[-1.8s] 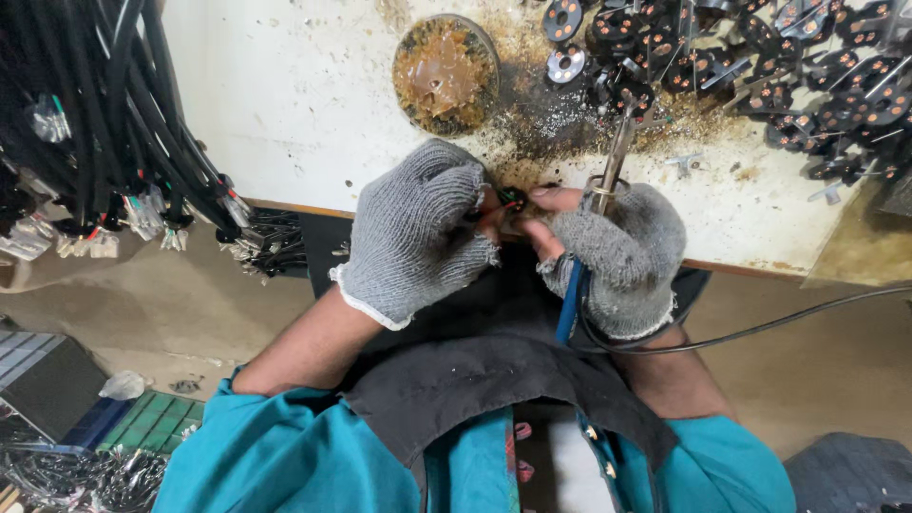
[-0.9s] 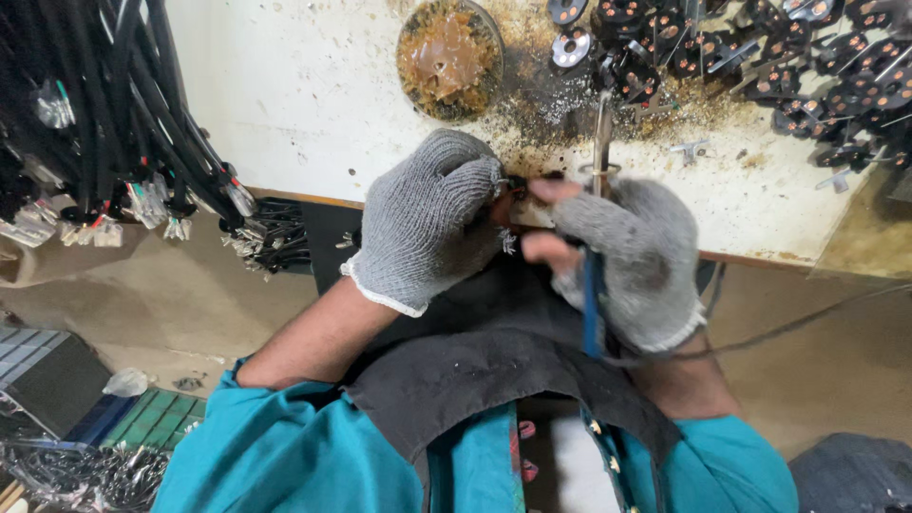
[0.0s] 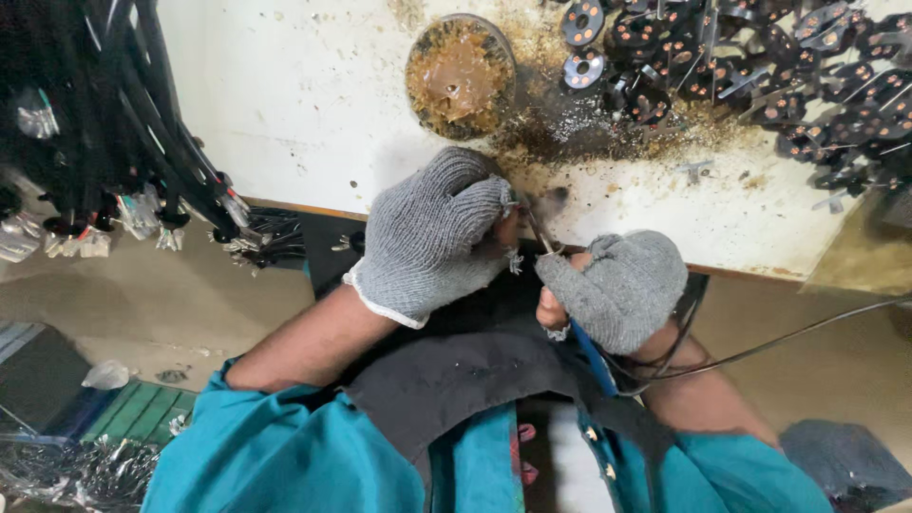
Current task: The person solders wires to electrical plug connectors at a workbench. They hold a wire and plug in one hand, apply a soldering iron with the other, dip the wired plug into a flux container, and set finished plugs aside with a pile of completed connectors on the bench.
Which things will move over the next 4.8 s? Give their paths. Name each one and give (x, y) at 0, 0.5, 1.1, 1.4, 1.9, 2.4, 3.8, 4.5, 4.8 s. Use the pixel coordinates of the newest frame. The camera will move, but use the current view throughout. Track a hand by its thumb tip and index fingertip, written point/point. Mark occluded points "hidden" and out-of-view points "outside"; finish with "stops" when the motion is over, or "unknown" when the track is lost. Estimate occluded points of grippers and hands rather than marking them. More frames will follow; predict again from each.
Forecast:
blue-handled soldering iron: (567, 296) (579, 297) (564, 294) (566, 296) (759, 234) (766, 202) (600, 289) (589, 300) (589, 299)
round black plug connector: hidden hidden hidden hidden hidden (635, 144) (611, 190) stops
right hand: (551, 300)/(547, 283) (554, 292)/(560, 273) (543, 298)/(546, 288) (543, 292)/(550, 288) (635, 221)/(674, 229) (642, 162)/(704, 138) (559, 296)/(575, 255) (558, 284)/(566, 272) (555, 276)/(564, 267)

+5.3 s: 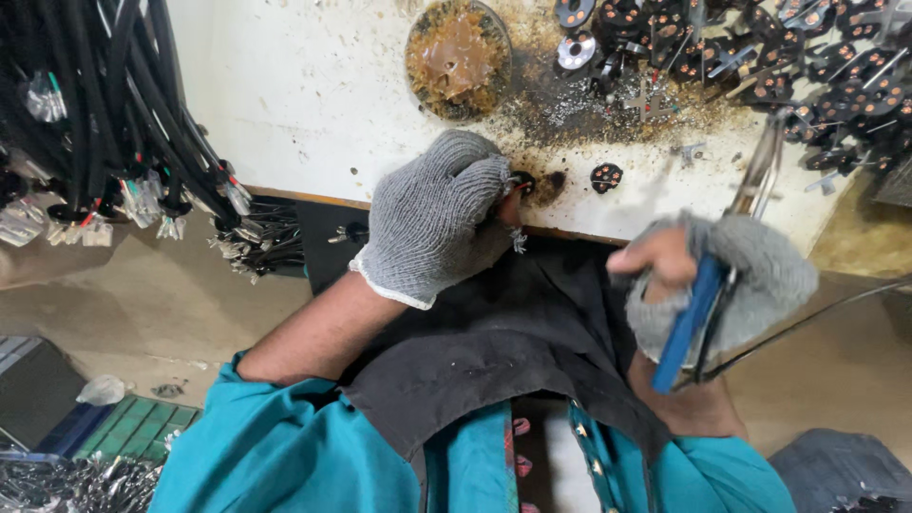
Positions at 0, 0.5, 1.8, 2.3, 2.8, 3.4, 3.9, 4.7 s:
blue-handled soldering iron: (721, 256) (628, 222) (593, 212) (598, 194) (595, 192) (626, 228) (641, 219) (583, 207)
black cable with round plug attached: (520, 182) (518, 181) (512, 183) (473, 192) hidden hidden hidden hidden
round black plug connector: (606, 178) (551, 184) hidden hidden hidden (533, 184) (529, 175) (539, 175)
left hand: (513, 200)/(503, 182) (510, 196)/(505, 176) (505, 216)/(500, 190) (441, 246)/(436, 205) unknown
right hand: (624, 228)/(645, 222) (556, 201)/(560, 197) (541, 193)/(547, 188) (546, 178)/(553, 165) (551, 178)/(562, 172) (555, 217)/(566, 213) (600, 199)/(591, 187) (561, 223)/(563, 204)

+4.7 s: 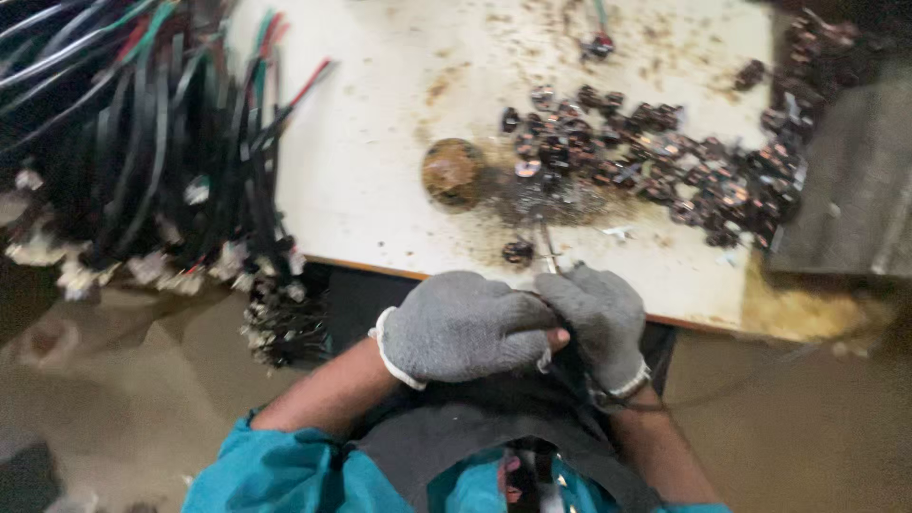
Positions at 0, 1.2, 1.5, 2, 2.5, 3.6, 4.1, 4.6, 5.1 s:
blue-handled soldering iron: (559, 285) (601, 322) (606, 330) (617, 329) (614, 324) (581, 279) (599, 297) (565, 349) (559, 356)
black cable with red and green wires: (539, 302) (509, 324) (503, 320) (482, 310) (487, 312) (404, 194) (488, 269) (494, 271) (500, 273)
left hand: (532, 340)/(527, 324) (510, 344)/(505, 323) (499, 328)/(490, 325) (499, 338)/(514, 305) (501, 322)/(498, 310) (422, 200)/(405, 201) (486, 289)/(486, 271) (491, 295)/(486, 270) (493, 296)/(486, 267)
right hand: (543, 298)/(542, 283) (527, 324)/(523, 319) (530, 327)/(534, 316) (523, 339)/(526, 326) (537, 323)/(538, 319) (516, 274)/(546, 263) (571, 316)/(582, 271) (540, 347)/(543, 325) (542, 362)/(541, 339)

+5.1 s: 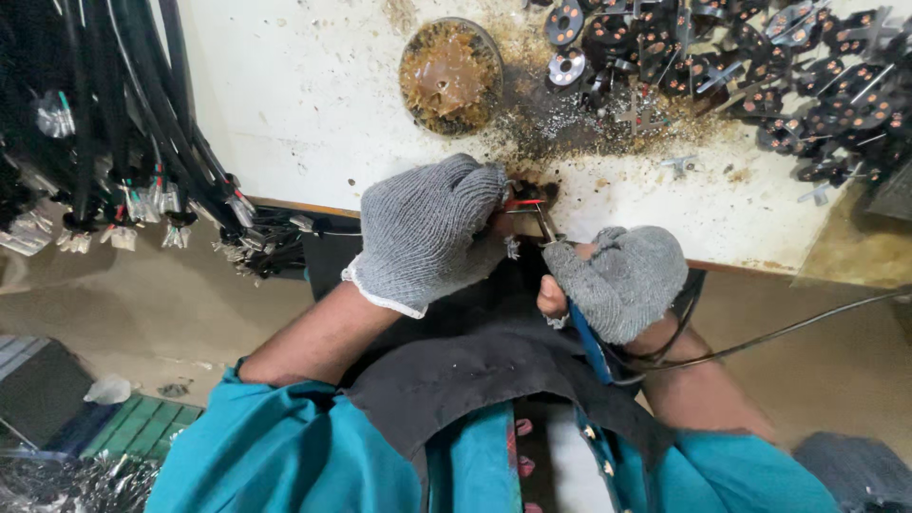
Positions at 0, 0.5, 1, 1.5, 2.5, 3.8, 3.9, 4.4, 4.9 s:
blue-handled soldering iron: (567, 285) (563, 283) (574, 284) (565, 282) (570, 286) (625, 196) (620, 237) (634, 239) (633, 242)
round black plug connector: (524, 191) (524, 191) (524, 191) (524, 191) (524, 191) (525, 184) (525, 183) (532, 191) (466, 172)
black cable with red and green wires: (509, 205) (506, 204) (507, 203) (509, 203) (508, 202) (508, 201) (503, 217) (512, 230) (483, 239)
left hand: (499, 232)/(491, 199) (503, 224)/(489, 199) (504, 223)/(493, 197) (504, 232)/(493, 197) (503, 224)/(489, 198) (509, 231)/(506, 187) (506, 232)/(509, 195) (510, 249)/(511, 230) (484, 236)/(466, 237)
right hand: (548, 291)/(548, 267) (541, 287)/(538, 263) (545, 281)/(548, 257) (543, 267)/(559, 297) (550, 280)/(551, 264) (549, 199)/(602, 184) (530, 214)/(531, 207) (543, 230)/(590, 219) (538, 232)/(560, 235)

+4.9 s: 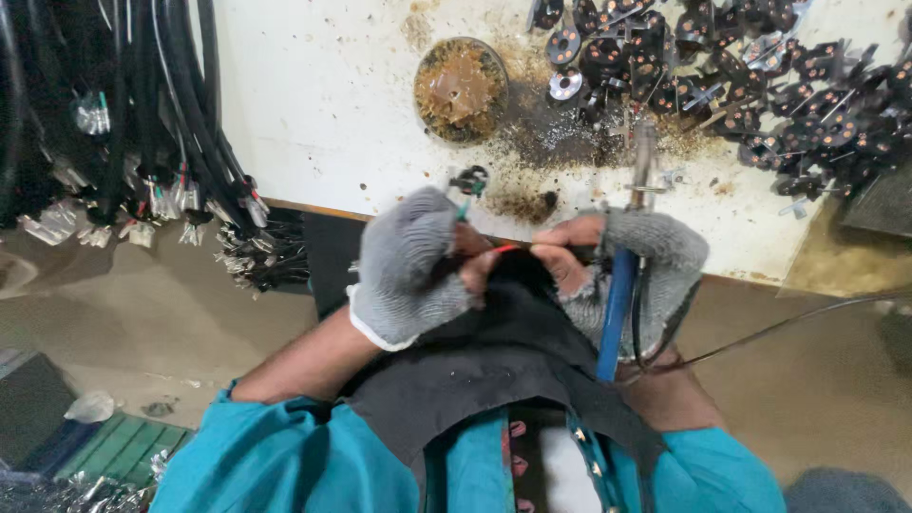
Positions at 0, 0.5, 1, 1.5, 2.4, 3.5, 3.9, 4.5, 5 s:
blue-handled soldering iron: (627, 251) (626, 238) (625, 242) (599, 251) (583, 234) (563, 298) (565, 295) (571, 302) (573, 305)
round black plug connector: (470, 181) (365, 44) (368, 107) (534, 263) (516, 203) stops
black cable with red and green wires: (484, 245) (370, 126) (381, 193) (496, 311) (500, 215) (510, 213) stops
left hand: (486, 243)/(468, 242) (414, 130)/(396, 133) (430, 195)/(404, 202) (503, 327)/(494, 303) (500, 232)/(494, 198) (508, 228)/(505, 205) stops
right hand: (537, 241)/(558, 243) (549, 219)/(560, 214) (545, 222)/(556, 217) (548, 261)/(550, 246) (532, 225)/(545, 217) (541, 298)/(542, 272) (540, 292)/(542, 265) (541, 302)/(539, 275) (545, 303)/(543, 280)

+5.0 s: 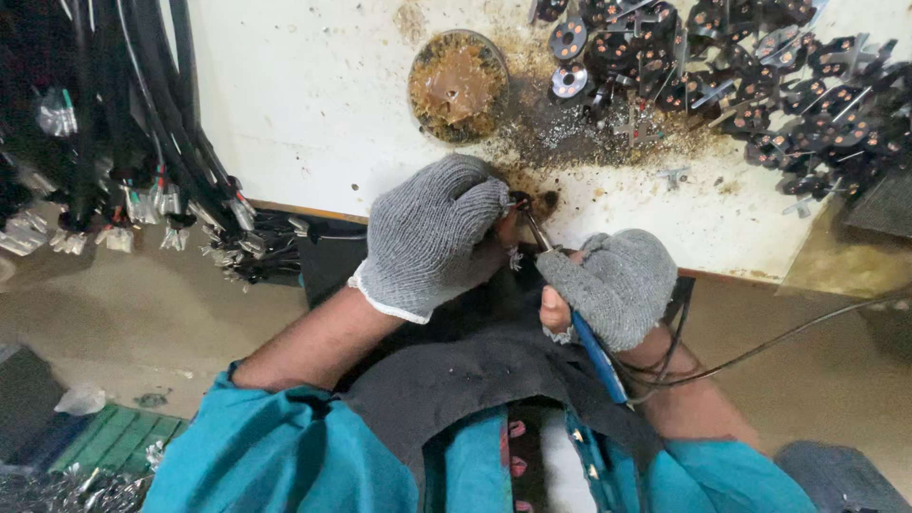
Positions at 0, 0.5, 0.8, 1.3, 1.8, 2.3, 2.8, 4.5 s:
blue-handled soldering iron: (570, 299) (610, 276) (759, 193) (725, 188) (689, 218) (640, 196) (609, 207) (590, 222)
round black plug connector: hidden hidden hidden (641, 144) (598, 190) (581, 164) (574, 165) (548, 188)
left hand: (506, 222)/(501, 202) (506, 215)/(499, 199) (513, 208)/(499, 198) (515, 198)/(503, 190) (511, 200)/(498, 194) (509, 209)/(501, 199) (509, 206)/(498, 194) (631, 124)/(671, 24)
right hand: (541, 298)/(540, 275) (562, 294)/(599, 245) (699, 172)/(775, 146) (652, 140)/(707, 132) (606, 204)/(661, 186) (583, 181)/(597, 158) (568, 188)/(576, 169) (553, 203)/(558, 191)

